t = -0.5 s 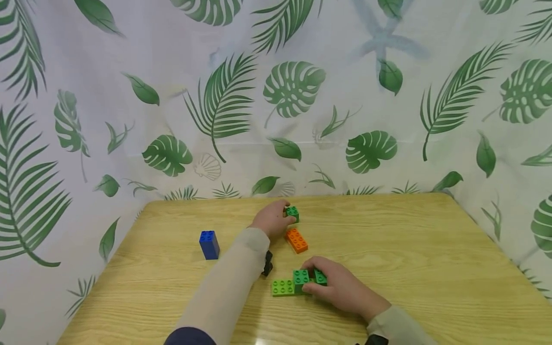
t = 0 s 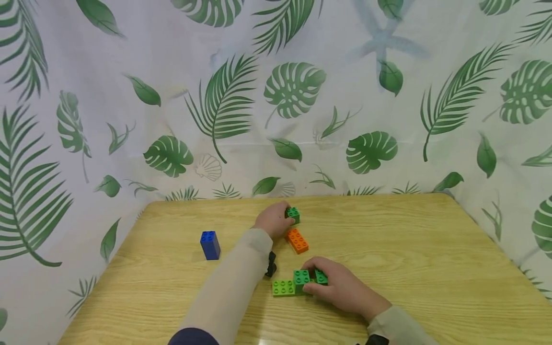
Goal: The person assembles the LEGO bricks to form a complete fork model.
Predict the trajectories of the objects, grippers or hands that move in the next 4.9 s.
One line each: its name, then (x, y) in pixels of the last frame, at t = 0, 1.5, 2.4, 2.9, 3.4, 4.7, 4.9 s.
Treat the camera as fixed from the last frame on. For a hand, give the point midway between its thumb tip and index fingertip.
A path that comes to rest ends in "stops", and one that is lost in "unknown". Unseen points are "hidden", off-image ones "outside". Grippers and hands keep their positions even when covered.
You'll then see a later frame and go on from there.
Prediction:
green square LEGO brick: (293, 215) (283, 224) (282, 254) (278, 272) (280, 281) stops
left hand: (300, 211) (293, 219) (291, 246) (289, 263) (290, 271) stops

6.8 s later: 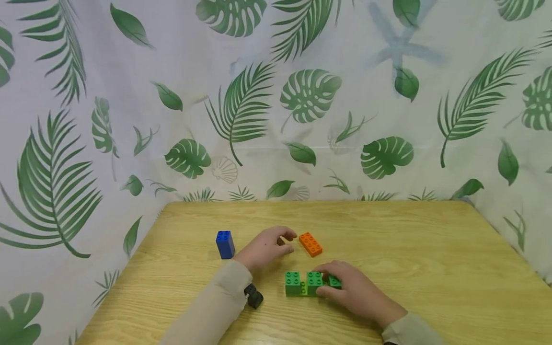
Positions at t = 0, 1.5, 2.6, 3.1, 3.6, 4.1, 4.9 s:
green square LEGO brick: (293, 283) (293, 283) (295, 271) (294, 269) (295, 266) (291, 270) (291, 276)
lime LEGO plate with two green bricks attached: (315, 285) (315, 285) (317, 275) (316, 275) (318, 272) (314, 274) (312, 280)
orange rectangular LEGO brick: (310, 244) (313, 249) (308, 266) (312, 292) stops
left hand: (303, 237) (312, 243) (306, 259) (310, 276) (309, 273) (312, 264) (311, 271)
right hand: (318, 271) (319, 271) (321, 263) (321, 261) (323, 258) (318, 262) (317, 268)

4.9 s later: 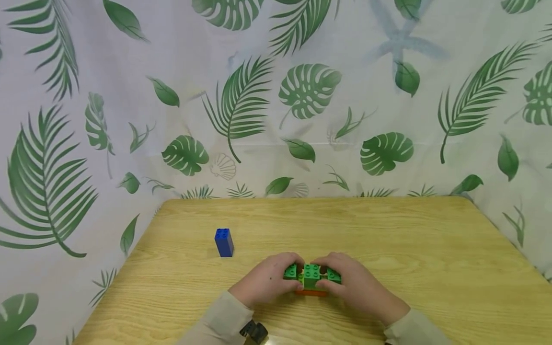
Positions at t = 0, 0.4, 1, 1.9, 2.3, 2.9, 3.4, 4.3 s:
left hand: (311, 268) (311, 269) (312, 270) (311, 273) (315, 271) (309, 273) (311, 265) (264, 228)

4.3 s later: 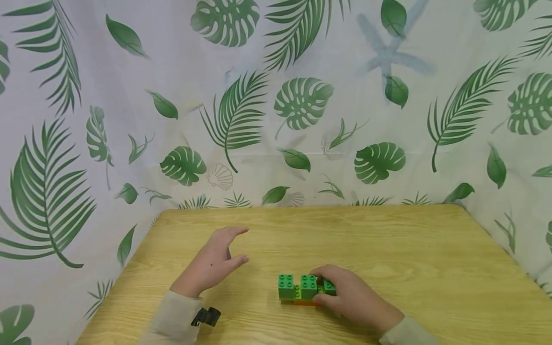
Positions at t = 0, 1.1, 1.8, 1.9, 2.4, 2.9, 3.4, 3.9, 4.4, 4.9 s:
green square LEGO brick: (286, 286) (286, 286) (289, 275) (290, 273) (291, 264) (289, 266) (286, 267) (287, 267) (286, 271) (286, 273)
lime LEGO plate with two green bricks attached: (309, 288) (309, 288) (312, 280) (314, 278) (316, 271) (315, 271) (313, 272) (313, 272) (311, 274) (311, 277)
orange rectangular LEGO brick: (307, 303) (307, 303) (310, 294) (310, 291) (312, 287) (311, 287) (310, 289) (310, 289) stops
tall blue LEGO block: (229, 253) (221, 253) (238, 260) (244, 264) (274, 281) (298, 298) (309, 304) stops
left hand: (260, 236) (233, 240) (251, 249) (256, 252) (283, 270) (307, 280) (317, 280) (306, 259) (307, 264) (305, 268)
right hand: (315, 277) (315, 277) (317, 269) (318, 267) (320, 260) (320, 260) (318, 260) (320, 260) (318, 263) (318, 265)

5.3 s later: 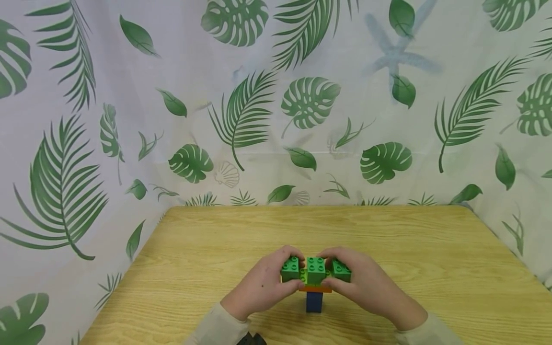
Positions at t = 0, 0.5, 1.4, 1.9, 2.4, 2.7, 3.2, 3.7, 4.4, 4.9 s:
green square LEGO brick: (291, 268) (291, 270) (292, 270) (291, 271) (291, 272) (290, 267) (290, 256) (290, 245) (290, 255) (288, 259)
lime LEGO plate with two green bricks attached: (316, 272) (316, 274) (315, 274) (315, 273) (315, 273) (315, 273) (314, 261) (312, 249) (309, 258) (307, 262)
orange rectangular LEGO brick: (315, 288) (315, 290) (314, 290) (314, 290) (315, 291) (314, 290) (314, 279) (312, 265) (310, 271) (309, 274)
tall blue LEGO block: (314, 301) (314, 301) (314, 301) (314, 301) (314, 301) (314, 301) (314, 296) (312, 289) (311, 295) (311, 298)
left hand: (311, 263) (310, 266) (311, 265) (317, 261) (318, 262) (309, 258) (300, 247) (296, 237) (298, 251) (294, 250)
right hand: (323, 261) (324, 263) (325, 264) (322, 263) (323, 263) (329, 259) (339, 246) (336, 237) (332, 250) (332, 251)

